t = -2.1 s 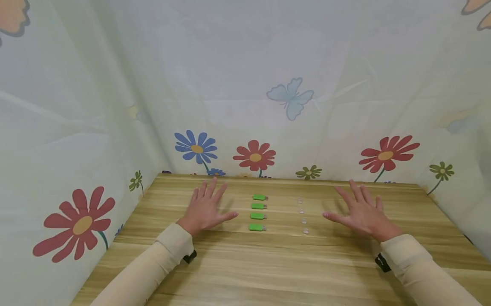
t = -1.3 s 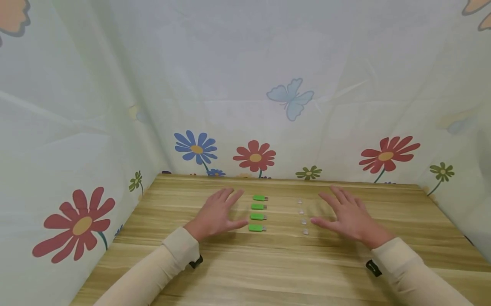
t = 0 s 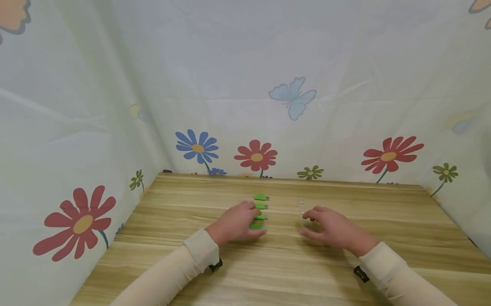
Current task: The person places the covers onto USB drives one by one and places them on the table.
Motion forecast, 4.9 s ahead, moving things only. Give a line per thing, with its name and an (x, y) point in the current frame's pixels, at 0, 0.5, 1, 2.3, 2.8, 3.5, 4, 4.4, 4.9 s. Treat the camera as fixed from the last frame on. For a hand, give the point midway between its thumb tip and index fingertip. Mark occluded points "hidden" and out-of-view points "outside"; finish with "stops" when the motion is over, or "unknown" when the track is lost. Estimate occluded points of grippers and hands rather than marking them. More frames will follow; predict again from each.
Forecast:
clear plastic USB cap: (307, 231) (307, 231) (307, 231) hidden hidden (310, 224) (305, 224) (301, 224) (298, 225)

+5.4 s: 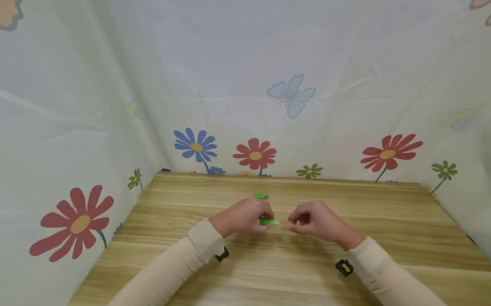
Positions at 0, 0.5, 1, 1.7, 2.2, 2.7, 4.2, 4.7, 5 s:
green USB drive: (269, 222) (272, 224) (273, 225) (274, 225) (273, 225) (274, 224) (274, 229) stops
clear plastic USB cap: (291, 224) (285, 224) (285, 225) (284, 225) (282, 226) (282, 224) (283, 229) stops
right hand: (292, 224) (287, 225) (286, 225) (285, 227) (283, 227) (282, 225) (283, 228) stops

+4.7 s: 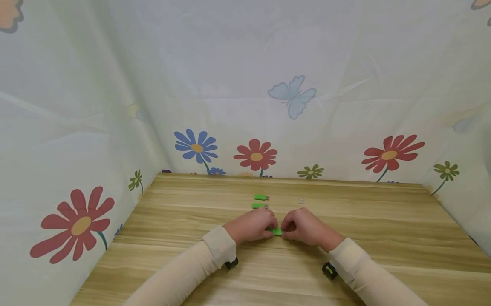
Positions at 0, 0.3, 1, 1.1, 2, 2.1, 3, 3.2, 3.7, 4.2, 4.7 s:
left hand: (278, 232) (278, 232) (277, 232) (277, 232) (264, 213) (263, 214) (262, 217) (261, 217) (260, 217) (262, 215) (263, 212)
right hand: (284, 231) (285, 231) (285, 232) (285, 232) (302, 216) (304, 217) (310, 220) (310, 221) (310, 221) (312, 219) (310, 216)

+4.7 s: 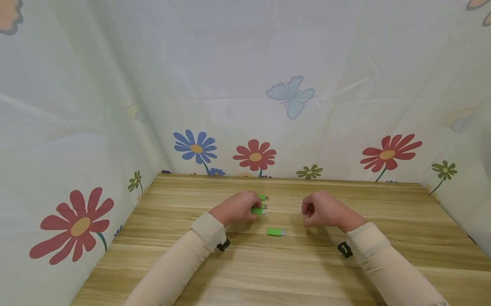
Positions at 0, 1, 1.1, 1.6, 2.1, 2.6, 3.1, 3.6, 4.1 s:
green USB drive: (259, 212) (271, 218) (273, 218) (275, 219) stops
clear plastic USB cap: (305, 215) (294, 217) (292, 218) (288, 219) stops
left hand: (262, 212) (276, 217) (277, 218) (278, 219) stops
right hand: (309, 216) (295, 218) (293, 219) (291, 220) (291, 220) (290, 220) stops

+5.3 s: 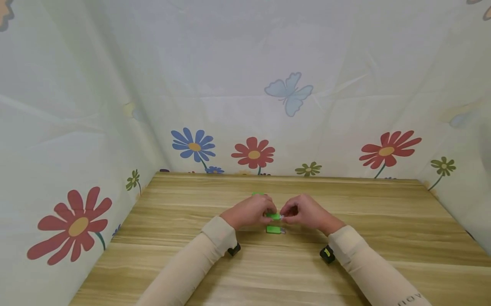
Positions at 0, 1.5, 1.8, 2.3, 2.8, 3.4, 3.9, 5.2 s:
left hand: (278, 217) (276, 220) (275, 220) (272, 216) (268, 202) (262, 205) stops
right hand: (283, 217) (284, 220) (284, 220) (285, 216) (297, 201) (304, 205) (304, 208) (307, 209)

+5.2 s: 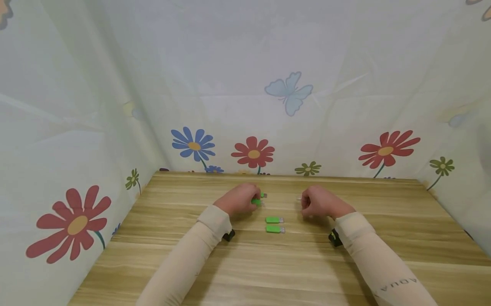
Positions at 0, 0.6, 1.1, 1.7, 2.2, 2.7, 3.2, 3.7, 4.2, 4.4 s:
green USB drive: (258, 202) (261, 205) (264, 209) (270, 213) (273, 215) stops
clear plastic USB cap: hidden (300, 210) (298, 211) (292, 212) (289, 214) (286, 215) stops
left hand: (261, 202) (266, 205) (269, 210) (275, 212) (277, 214) (279, 215) stops
right hand: (307, 209) (305, 210) (301, 211) (293, 213) (290, 214) (288, 215) stops

